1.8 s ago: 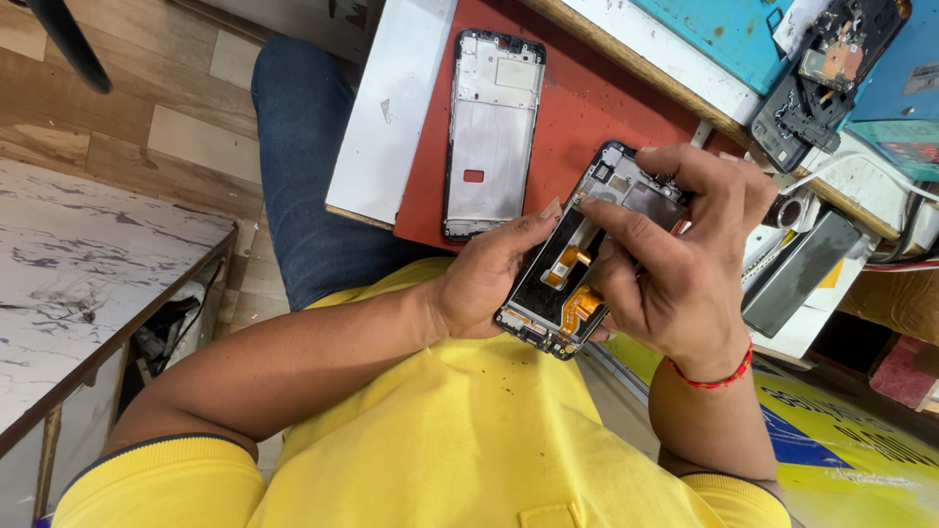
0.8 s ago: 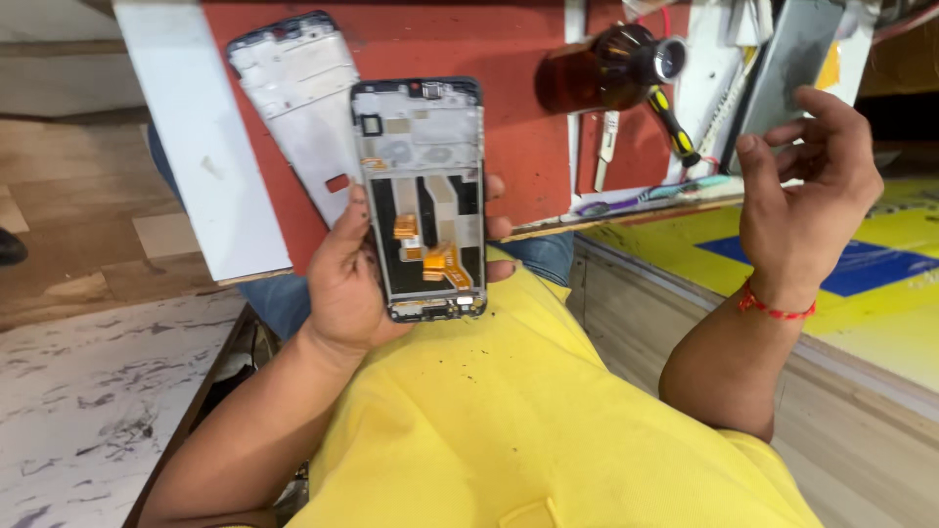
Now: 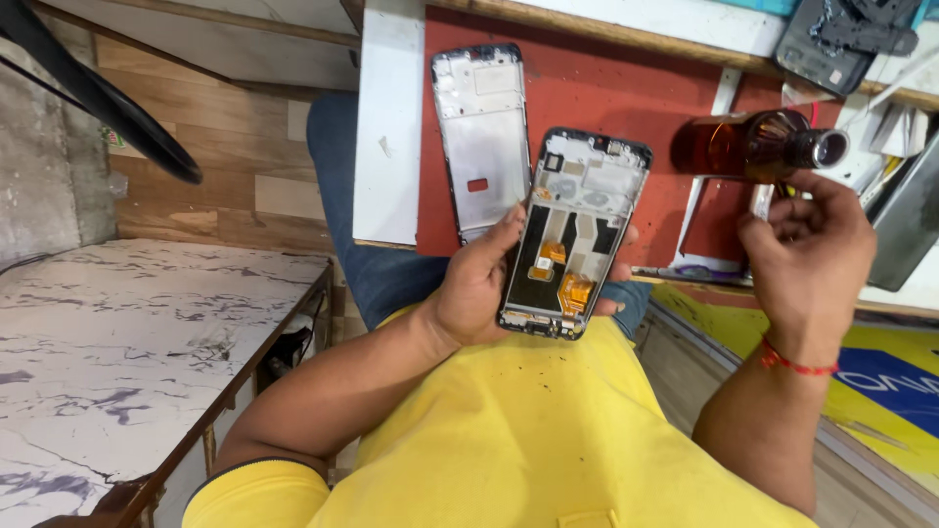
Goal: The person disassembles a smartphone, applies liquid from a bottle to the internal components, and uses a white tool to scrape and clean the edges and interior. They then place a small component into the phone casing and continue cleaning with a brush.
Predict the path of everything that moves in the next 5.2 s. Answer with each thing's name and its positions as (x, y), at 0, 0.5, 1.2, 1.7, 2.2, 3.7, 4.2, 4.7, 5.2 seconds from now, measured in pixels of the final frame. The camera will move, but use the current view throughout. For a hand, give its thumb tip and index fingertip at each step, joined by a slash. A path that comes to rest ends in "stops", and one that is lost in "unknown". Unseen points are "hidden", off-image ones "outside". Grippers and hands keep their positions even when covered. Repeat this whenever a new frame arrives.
opened smartphone with orange flex cables: (574, 235) (576, 231) (575, 253) (567, 281) (559, 285) (482, 235) (517, 239) stops
white utility knife: (760, 205) (840, 293) (752, 292) (712, 264) (700, 270) (697, 276) (705, 330) (681, 346) (671, 342)
left hand: (516, 206)/(596, 193) (517, 201)/(600, 186) (534, 211)/(598, 232) (544, 229)/(593, 266) (531, 234)/(592, 241) (422, 264)/(489, 175) (461, 233)/(537, 189) (465, 233)/(541, 199) (470, 236)/(539, 200)
right hand: (759, 221)/(787, 188) (795, 265)/(814, 279) (729, 291)/(729, 259) (723, 271)/(709, 222) (635, 252)/(675, 215) (668, 270)/(664, 228) (618, 300)/(633, 270) (598, 322)/(598, 293) (593, 313)/(594, 289)

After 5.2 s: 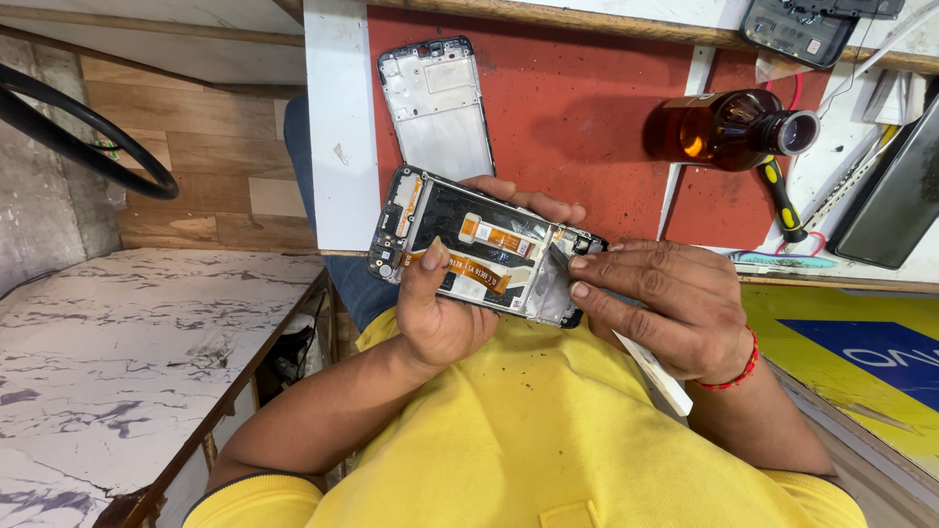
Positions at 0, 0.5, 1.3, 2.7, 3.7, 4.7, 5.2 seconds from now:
opened smartphone with orange flex cables: (489, 245) (483, 244) (481, 242) (493, 283) stops
white utility knife: (640, 356) (619, 345) (609, 344) (604, 390) (598, 388) (594, 386) (601, 390)
left hand: (437, 244)/(511, 199) (438, 241)/(506, 198) (441, 241)/(505, 201) (456, 282)/(511, 242) stops
right hand: (578, 313)/(576, 288) (564, 307)/(560, 284) (559, 297)/(561, 280) (559, 321)/(572, 310) stops

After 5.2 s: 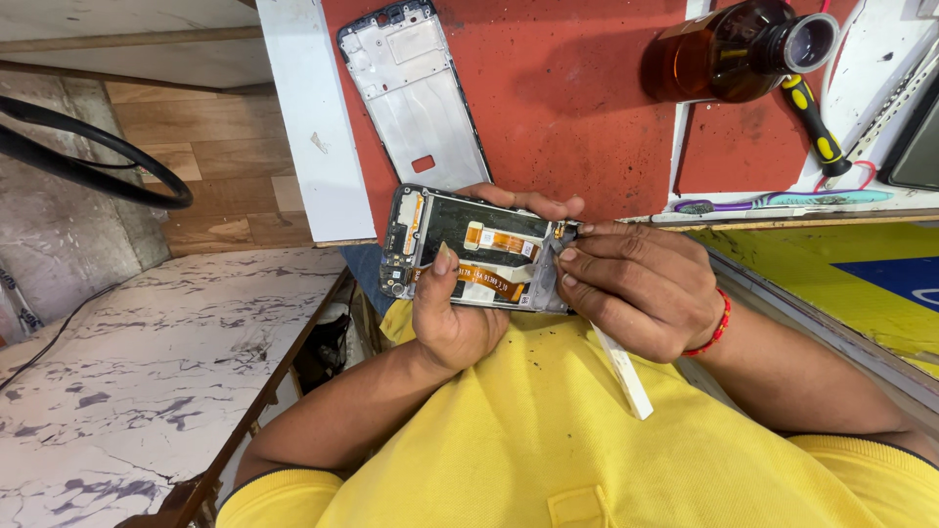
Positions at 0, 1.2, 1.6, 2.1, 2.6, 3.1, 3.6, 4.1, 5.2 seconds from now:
opened smartphone with orange flex cables: (483, 249) (530, 217) (545, 236) (567, 188) (560, 174) (578, 169) (580, 163) (575, 163) (570, 167)
white utility knife: (613, 353) (725, 233) (712, 229) (782, 121) (723, 138) stops
brown bottle with yellow label: (735, 54) (735, 54) (735, 54) (735, 54) (734, 41) (684, 41) (683, 36) (677, 37) (689, 33)
left hand: (445, 251)/(504, 204) (363, 343)/(539, 162) (526, 259)/(576, 193) (589, 238)/(559, 107) (579, 214)/(562, 90) (598, 214)/(579, 78) (608, 211)/(563, 61) stops
right hand: (561, 282)/(574, 273) (632, 196)/(612, 174) (620, 187)/(611, 145) (811, 159)/(843, 119) (651, 78)/outside (695, 52)/outside (729, 45)/outside (747, 46)/(688, 4) (766, 27)/(697, 3)

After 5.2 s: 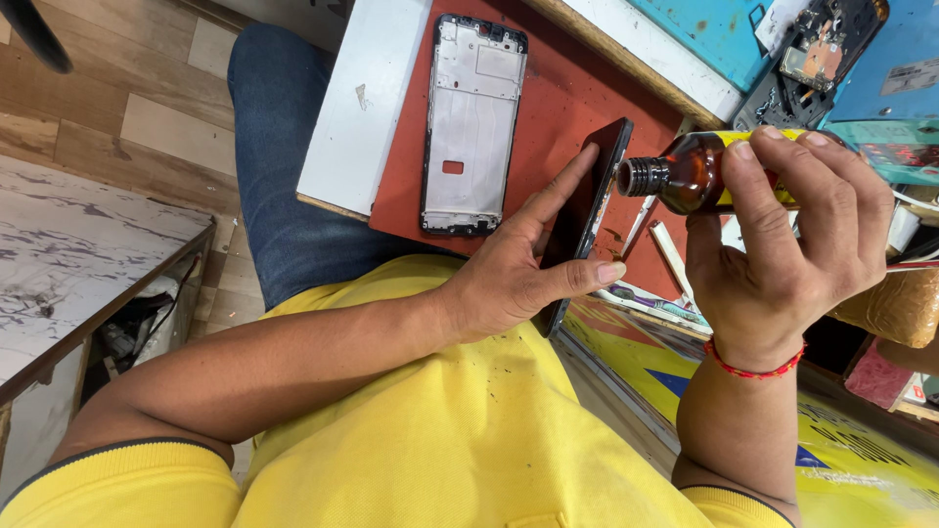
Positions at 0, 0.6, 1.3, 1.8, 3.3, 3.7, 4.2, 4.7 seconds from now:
opened smartphone with orange flex cables: (584, 227) (584, 229) (586, 233) (585, 234) (584, 234) (586, 234) (581, 237) (558, 224)
brown bottle with yellow label: (719, 173) (720, 175) (715, 197) (716, 205) (715, 227) (712, 232) (703, 247) (786, 239)
left hand: (616, 275)/(593, 146) (615, 277)/(593, 148) (616, 282)/(591, 150) (617, 284)/(589, 151) (616, 287)/(588, 153) (618, 287)/(589, 150) (616, 284)/(585, 150) (592, 280)/(554, 147)
right hand: (736, 192)/(729, 158) (737, 201)/(728, 160) (699, 209)/(719, 177) (695, 216)/(721, 189) (684, 221)/(714, 203) (685, 225)/(710, 206) (676, 234)/(696, 218) (695, 240)/(768, 231)

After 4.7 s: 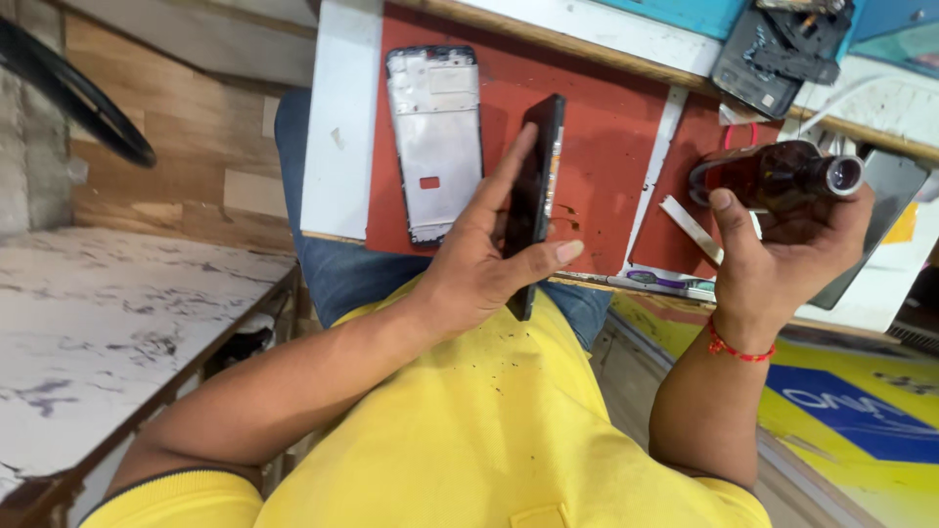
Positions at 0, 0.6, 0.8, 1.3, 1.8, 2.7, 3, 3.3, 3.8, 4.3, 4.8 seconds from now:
opened smartphone with orange flex cables: (537, 205) (533, 207) (534, 208) (538, 211) (544, 217) (520, 213) (531, 220) (534, 229) (540, 234) stops
white utility knife: (693, 230) (693, 230) (693, 230) (693, 230) (693, 230) (693, 230) (693, 230) (693, 230) (693, 230) (692, 230) (728, 260)
brown bottle with yellow label: (770, 176) (794, 157) (764, 161) stops
left hand: (573, 255)/(527, 130) (563, 251)/(523, 135) (569, 253)/(526, 135) (568, 265)/(534, 140) (577, 271)/(542, 145) (543, 255)/(518, 141) (552, 267)/(532, 149) (560, 271)/(534, 161) (567, 273)/(538, 169) stops
right hand: (719, 195)/(806, 168) (713, 185)/(800, 163) (724, 188)/(834, 173) (589, 259)/(578, 244) (610, 237)/(606, 226) (660, 232)/(673, 231) (713, 255)/(734, 251) (742, 270)/(759, 262) (686, 250)/(709, 239) (682, 247)/(705, 234) (718, 275)/(751, 270)

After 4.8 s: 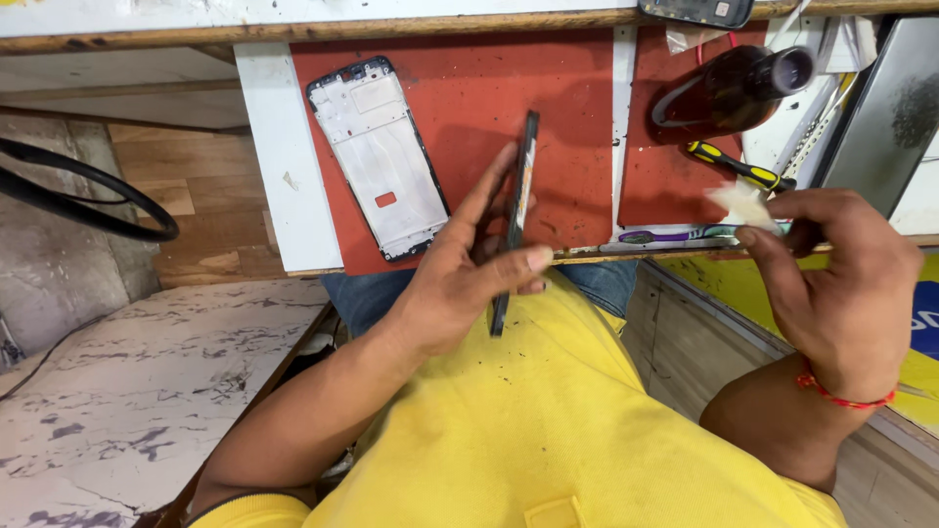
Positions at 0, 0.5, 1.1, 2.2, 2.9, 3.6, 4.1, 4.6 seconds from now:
opened smartphone with orange flex cables: (516, 221) (509, 222) (527, 233) (531, 231) stops
white utility knife: (741, 205) (691, 219) (687, 290) (643, 309) (674, 290) (671, 275) (650, 299) (625, 315)
left hand: (544, 261)/(508, 156) (535, 258)/(501, 151) (557, 280)/(523, 157) (560, 279)/(533, 156) (560, 290)/(547, 166) (556, 286)/(544, 167) stops
right hand: (736, 222)/(775, 209) (630, 193)/(639, 191) (619, 257)/(621, 222) (573, 261)/(580, 254) (589, 263)/(588, 256) (585, 259)/(587, 250) (572, 274)/(584, 253) (567, 271)/(573, 253)

